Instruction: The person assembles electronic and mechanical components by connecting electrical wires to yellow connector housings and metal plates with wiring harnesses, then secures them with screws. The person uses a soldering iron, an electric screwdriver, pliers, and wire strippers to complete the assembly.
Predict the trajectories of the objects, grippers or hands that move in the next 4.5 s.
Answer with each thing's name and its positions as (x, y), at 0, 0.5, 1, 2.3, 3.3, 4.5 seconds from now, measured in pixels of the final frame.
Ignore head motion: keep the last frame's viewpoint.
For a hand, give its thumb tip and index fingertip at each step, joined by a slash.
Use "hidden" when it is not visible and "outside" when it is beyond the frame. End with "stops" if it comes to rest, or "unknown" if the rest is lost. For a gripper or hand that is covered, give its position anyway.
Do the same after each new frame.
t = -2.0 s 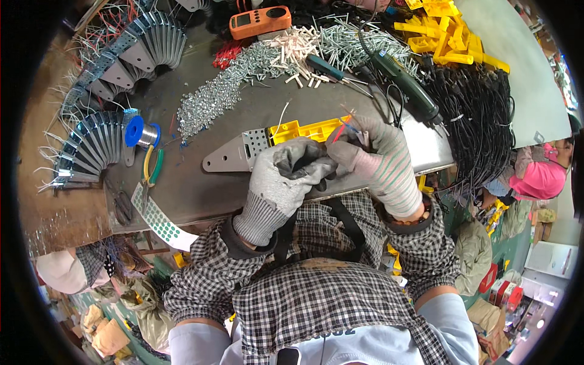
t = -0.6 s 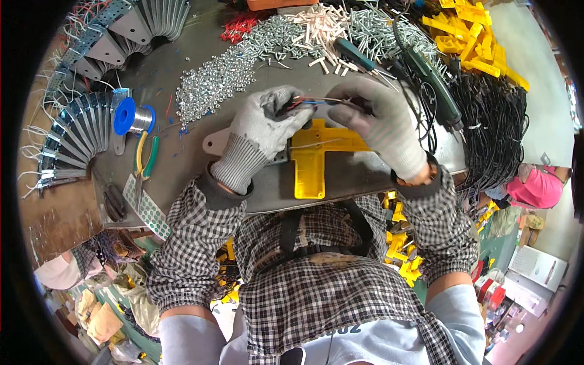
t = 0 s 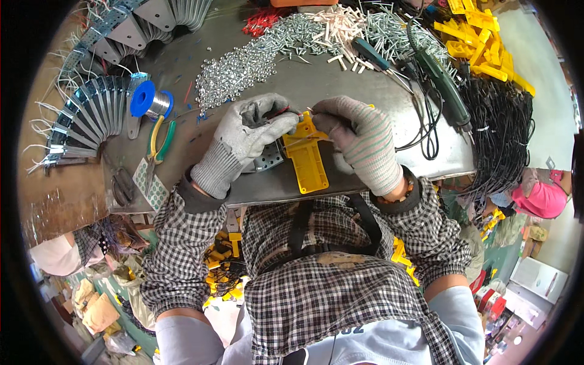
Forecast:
small red-wired indicator light: (281, 111) (288, 117) (297, 139) (293, 111) (303, 135) hidden
left hand: (291, 119)/(291, 111) (278, 116)/(291, 114) (300, 123)/(295, 111) (303, 122)/(302, 113) (290, 137)/(298, 122) (315, 153)/(317, 141)
right hand: (320, 123)/(317, 113) (309, 133)/(308, 119) (313, 118)/(311, 124) (325, 128)/(321, 113) (322, 156)/(327, 143) (336, 156)/(329, 137)

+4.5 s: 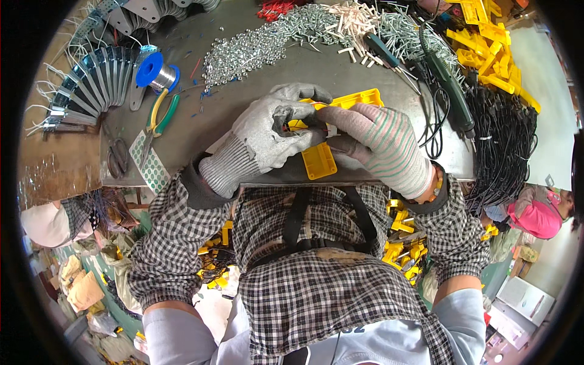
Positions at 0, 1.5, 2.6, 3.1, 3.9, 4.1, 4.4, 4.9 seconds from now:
yellow housing with metal plate: (306, 123) (316, 121) (320, 152) (313, 127) (300, 126) (300, 130) stops
black power cord: (432, 132) (428, 131) (444, 125) (443, 120) (411, 155) stops
small red-wired indicator light: hidden (286, 122) hidden hidden (308, 110) stops
soldering iron: hidden hidden hidden hidden outside (407, 57) (389, 70) (386, 66)
left hand: (318, 137)/(322, 126) (308, 140)/(315, 129) (318, 107)/(337, 84) (320, 110)/(323, 104) (308, 93)/(309, 84) (316, 99)/(318, 91) stops
right hand: (339, 142)/(334, 121) (326, 148)/(321, 134) (341, 119)/(334, 120) (342, 126)/(348, 114) outside (432, 28)/(418, 38) (416, 34)/(402, 48) (414, 30)/(399, 44)

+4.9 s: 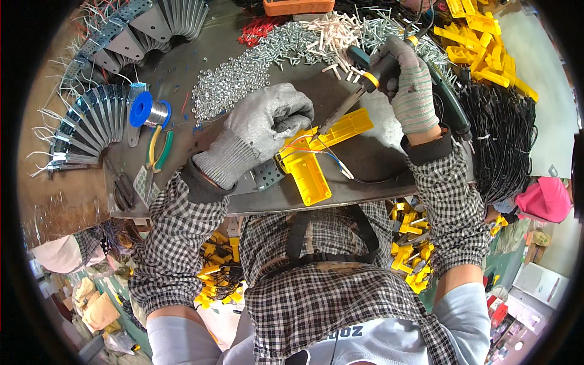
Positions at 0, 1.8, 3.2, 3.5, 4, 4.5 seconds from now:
yellow housing with metal plate: (292, 155) (296, 158) (296, 158) (296, 158) (299, 174) (297, 176)
black power cord: (397, 177) (397, 177) (441, 161) (433, 152) (407, 175) (429, 149)
soldering iron: (370, 82) (381, 86) hidden hidden hidden hidden
teal-handled screwdriver: (360, 57) (360, 57) (360, 57) (360, 57) (368, 58) (371, 122)
left hand: (302, 124)/(301, 117) (266, 128)/(261, 87) (309, 169)/(312, 148) (308, 157)/(307, 142) (291, 155)/(296, 146) (298, 163)/(298, 147)
right hand: (395, 38)/(382, 57) (401, 43)/(386, 61) (353, 167)/(354, 154) (341, 165)/(337, 153) (370, 70)/(376, 55) (408, 96)/(346, 109)

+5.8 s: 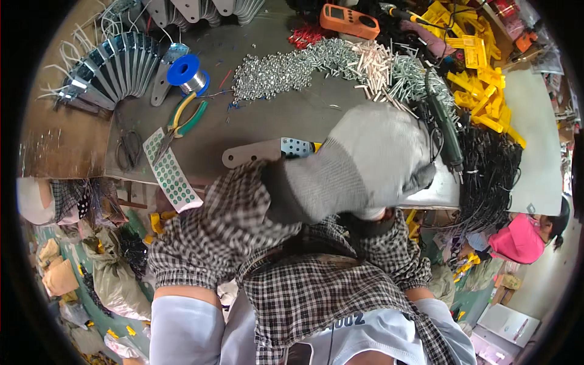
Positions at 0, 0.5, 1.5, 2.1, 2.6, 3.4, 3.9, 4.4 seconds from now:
yellow housing with metal plate: (297, 149) (316, 164) (311, 157) (311, 147) (311, 145) (316, 153) (314, 144) (315, 140)
black power cord: (436, 141) (436, 141) (436, 141) (419, 149) (422, 148) stops
left hand: (400, 183)/(408, 152) (297, 190)/(301, 140) (288, 185)/(297, 140) (303, 156)/(314, 137) (301, 157)/(315, 139) (308, 169)/(323, 152) (327, 202)/(337, 168) (325, 203)/(333, 159)
right hand: (385, 150)/(367, 145) (374, 124)/(373, 152) (473, 98)/(468, 85) (420, 166)/(421, 153) (395, 153)/(391, 138) (342, 152)/(340, 143) (339, 146)/(343, 140) (335, 147)/(341, 140)

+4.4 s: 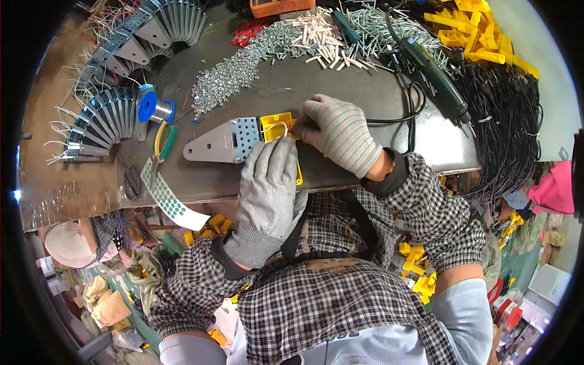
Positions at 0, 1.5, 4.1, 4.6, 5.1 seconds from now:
yellow housing with metal plate: (269, 130) (265, 130) (244, 137) (232, 153) (257, 144)
yellow housing cover: hidden hidden (300, 136) (300, 141) (288, 140)
left hand: (301, 193)/(291, 145) (286, 195)/(279, 151) (300, 178)/(305, 147) (309, 193)/(311, 138) (238, 74)/(239, 63)
right hand: (300, 131)/(306, 121) (286, 149)/(276, 137) (325, 75)/(328, 71) (322, 92)/(332, 89) (308, 77)/(306, 66)

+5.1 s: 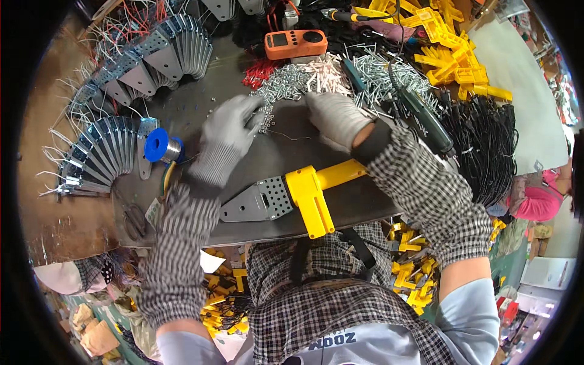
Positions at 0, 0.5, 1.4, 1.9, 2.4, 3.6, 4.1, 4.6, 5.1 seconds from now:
left hand: (258, 117)/(258, 104) (305, 114)/(308, 115) (270, 118)/(274, 109) (282, 189)/(278, 175) (291, 213)/(287, 206) (314, 234)/(312, 220) (316, 238)/(312, 224) (315, 236)/(309, 222) (289, 109)/(286, 110)
right hand: (319, 121)/(318, 110) (343, 112)/(334, 103) (335, 102)/(331, 96) (327, 115)/(321, 108) (328, 119)/(325, 110) (306, 172)/(302, 164) (316, 171)/(306, 166) (302, 161)/(285, 152) (348, 123)/(353, 125)

